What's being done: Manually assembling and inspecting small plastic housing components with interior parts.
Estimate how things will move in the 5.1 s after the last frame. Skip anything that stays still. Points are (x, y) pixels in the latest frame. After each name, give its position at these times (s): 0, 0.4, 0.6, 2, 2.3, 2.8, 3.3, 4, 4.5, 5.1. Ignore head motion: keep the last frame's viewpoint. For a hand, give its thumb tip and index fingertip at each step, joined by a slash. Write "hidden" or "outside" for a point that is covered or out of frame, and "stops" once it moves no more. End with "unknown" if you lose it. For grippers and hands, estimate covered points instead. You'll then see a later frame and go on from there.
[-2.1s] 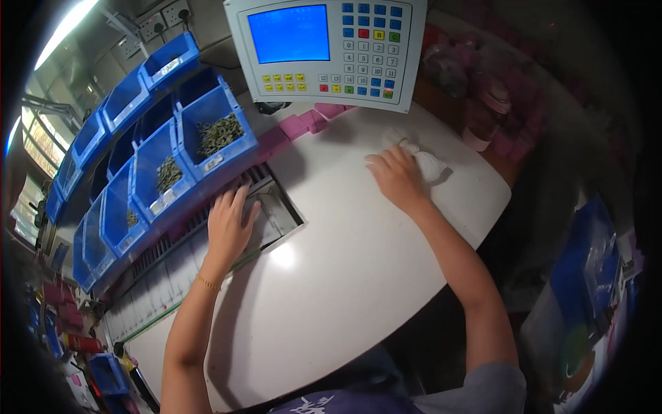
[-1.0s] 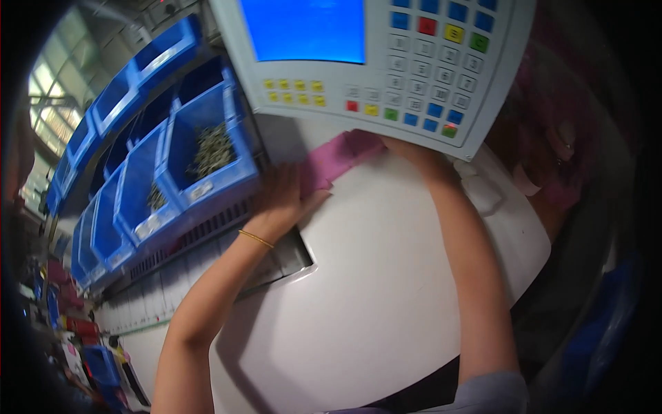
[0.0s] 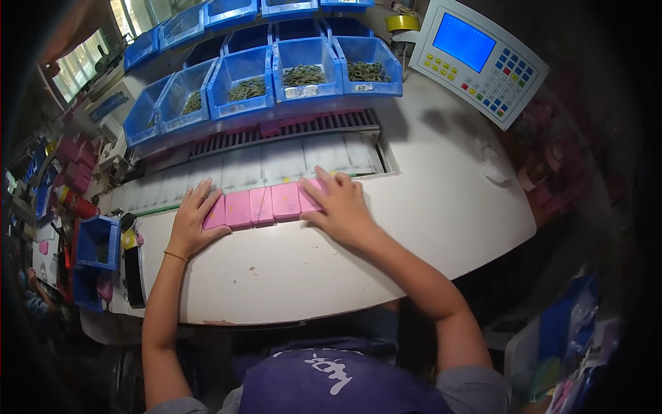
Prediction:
pink mold with blue cavity: (333, 193) (341, 193) (341, 193) (252, 283) (218, 276) (283, 282) (305, 275) (310, 284) (301, 290) (301, 298)
white cloth powder pouch: (493, 164) (489, 156) (489, 162) (414, 248) stops
left hand: (227, 232)/(218, 190) (269, 335)/(266, 335) (275, 339)/(270, 338) (270, 295)/(260, 278) (236, 287)/(217, 266) (294, 301)/(273, 273) (300, 308)/(284, 264) (304, 309)/(286, 271) (309, 313)/(292, 269) (303, 310)/(294, 282)
right hand: (309, 212)/(310, 178) (484, 166)/(494, 149) (485, 175)/(495, 158) (310, 303)/(319, 264) (284, 288)/(297, 252) (296, 304)/(298, 281) (305, 273)/(300, 277) (305, 289)/(300, 266) (304, 296)/(301, 273) (304, 314)/(290, 279)

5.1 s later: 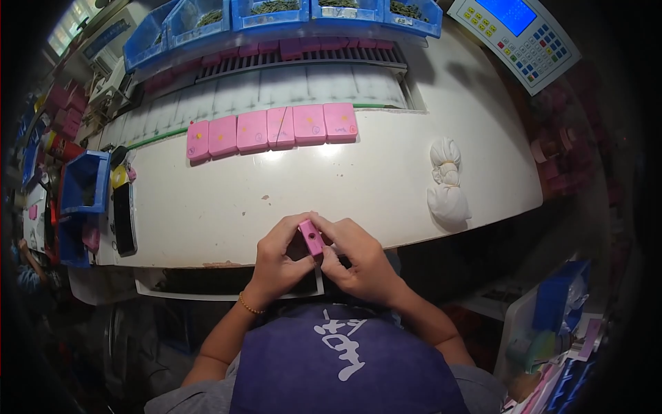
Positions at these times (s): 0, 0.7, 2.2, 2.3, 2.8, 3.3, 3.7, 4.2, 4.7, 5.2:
pink mold with blue cavity: (311, 239) (313, 233) (297, 242) (291, 241) (292, 237) (303, 283) (295, 212) (319, 226) (269, 220) (221, 126)
white cloth powder pouch: (447, 186) (447, 186) (447, 186) (447, 186) (442, 167) (302, 213) (305, 252) (439, 168) stops
branched green wax piece: hidden hidden (301, 253) (313, 236) (346, 178) (346, 178) (346, 178) (346, 178) (346, 178) (351, 184)
left hand: (320, 251)/(313, 217) (316, 251)/(306, 214) (269, 194)/(306, 212) (262, 192)/(303, 205) (262, 190)/(301, 199) (265, 213)/(299, 211) (259, 193)/(291, 188) (308, 221)/(311, 205) (277, 227)/(274, 206) (234, 133)/(217, 113)
right hand: (325, 254)/(314, 210) (325, 229)/(314, 200) (314, 237)/(314, 233) (329, 221)/(328, 219) (439, 177)/(445, 151) (319, 256)/(299, 232) (328, 284)/(296, 261) (324, 239)/(325, 200) (344, 215)/(340, 191) (365, 188)/(366, 185)

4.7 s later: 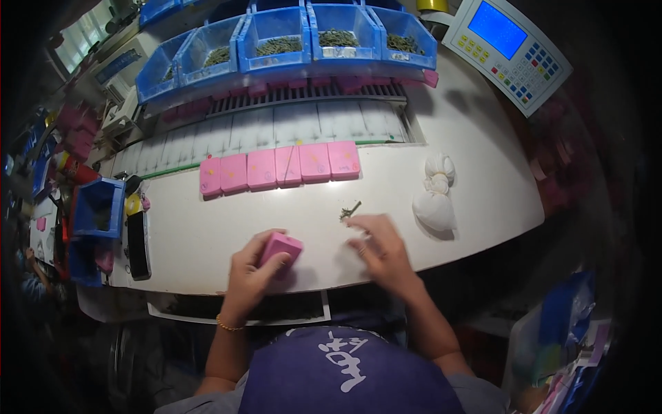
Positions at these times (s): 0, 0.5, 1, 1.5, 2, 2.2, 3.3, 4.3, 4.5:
pink mold with blue cavity: (280, 254) (210, 161) (138, 138) stops
pink mold with yellow and blue cavity: (343, 160) (343, 160) (343, 160) (343, 160) (343, 160) (343, 160) (343, 160) (314, 259) (315, 259)
branched green wax piece: (349, 212) (356, 217) (342, 214) (312, 235) (312, 237) (306, 235) hidden hidden hidden
left hand: (287, 259)/(284, 239) (246, 170)/(229, 150) (269, 195)/(266, 188) (322, 241)/(332, 239) (323, 247)/(331, 244) (319, 245)/(325, 241) (331, 257)/(338, 254) (329, 271)/(310, 240) (330, 268)/(310, 237)
right hand: (349, 247)/(345, 226) (369, 221)/(370, 217) (358, 230)/(365, 219) (331, 255)/(339, 245) (324, 276)/(324, 290) (307, 301)/(313, 296) (343, 153)/(335, 120) (312, 274)/(309, 235) (321, 267)/(310, 238)

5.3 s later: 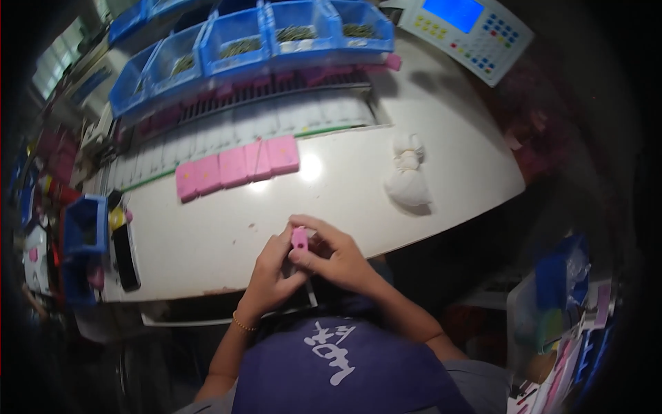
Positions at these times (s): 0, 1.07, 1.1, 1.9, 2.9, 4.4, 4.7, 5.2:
pink mold with yellow and blue cavity: (300, 244) (286, 254) (286, 254) (295, 250) (285, 249) (282, 263) (282, 261) (294, 257)
double-loop green wax piece: hidden hidden hidden hidden (272, 246) (266, 245) (268, 242) (285, 235)
left hand: (305, 268)/(293, 221) (310, 267)/(292, 234) (309, 266)/(291, 233) (303, 268)/(281, 239) (263, 242)/(269, 244) (236, 224)/(284, 227) (237, 216)/(293, 220) (306, 252)/(309, 247)
right hand: (294, 259)/(292, 221) (289, 232)/(291, 203) (287, 234)/(287, 204) (304, 247)/(296, 205) (314, 249)/(310, 210) (285, 241)/(273, 225) (291, 223)/(285, 207) (292, 212)/(283, 220)

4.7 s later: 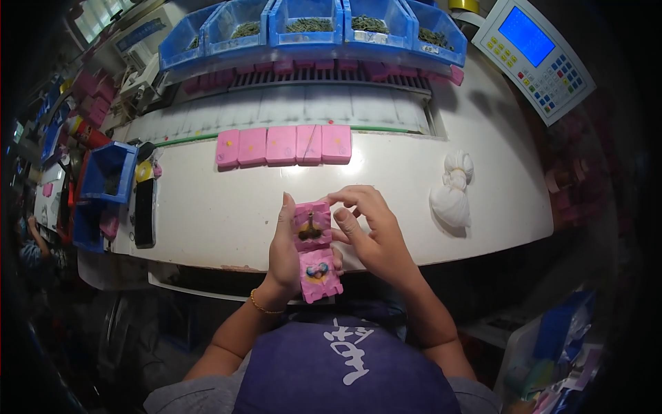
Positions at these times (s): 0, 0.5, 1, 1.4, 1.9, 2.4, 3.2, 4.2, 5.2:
pink mold with yellow and blue cavity: (317, 252) (330, 250) (332, 240) (330, 248) (324, 244) (319, 239) (322, 264) (318, 253) (322, 225)
white cloth powder pouch: (452, 194) (452, 194) (452, 194) (452, 194) (452, 194) (452, 194) (341, 213) (342, 232) (385, 249)
double-loop green wax piece: (310, 230) (329, 226) (339, 234) (338, 237) (327, 224) (369, 193) (376, 190) stops
left hand: (281, 195)/(337, 211) (344, 248)/(347, 242) (344, 251)/(335, 238) (335, 252)/(329, 242) (335, 240)/(322, 240) (332, 237)/(324, 230) (335, 239)/(335, 225) (316, 191)/(340, 216) (298, 182)/(332, 192)
right hand: (337, 215)/(334, 196) (340, 203)/(327, 209) (349, 201)/(332, 212) (347, 206)/(332, 215) (340, 229)/(340, 219) (379, 201)/(383, 194) (376, 249)/(342, 233) (352, 266)/(326, 250) (387, 276)/(375, 248)

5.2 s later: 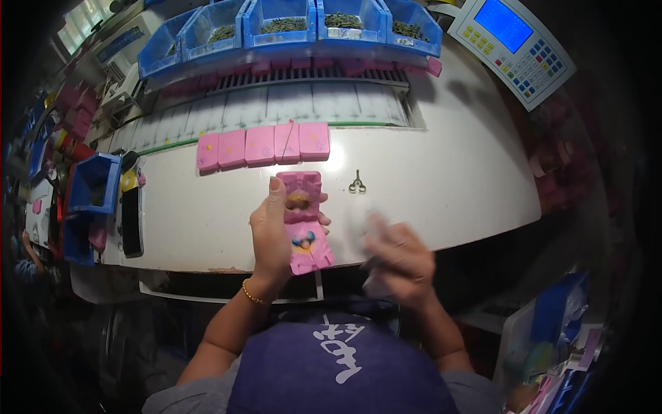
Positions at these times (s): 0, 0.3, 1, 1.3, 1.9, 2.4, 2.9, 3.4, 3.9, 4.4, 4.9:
pink mold with yellow and blue cavity: (304, 223) (326, 208) (398, 198) (389, 208) (302, 199) (269, 224) (253, 214) (242, 208) (203, 105) (196, 101) (196, 101)
white cloth powder pouch: (370, 243) (441, 197) stops
double-loop green wax piece: (357, 183) (357, 183) (357, 183) (357, 183) (357, 183) (357, 183) (357, 183) (357, 183) (357, 188) (343, 185) (312, 210)
left hand: (278, 181)/(312, 190) (280, 188)/(319, 190) (313, 232)/(335, 211) (329, 246)/(323, 222) (276, 219)/(269, 208) (252, 245)/(240, 207) (241, 222)/(222, 196) (246, 224)/(221, 195) (214, 112)/(193, 99) (291, 203)/(294, 186) (315, 216)/(330, 217)
right hand: (373, 269)/(357, 242) (345, 252)/(345, 221) (341, 237)/(347, 222) (337, 250)/(337, 221) (332, 250)/(336, 217) (362, 182)/(343, 168) (539, 93)/(553, 99) (537, 84)/(559, 90) (364, 183)/(350, 174) (353, 198)/(353, 191) (335, 239)/(345, 219)

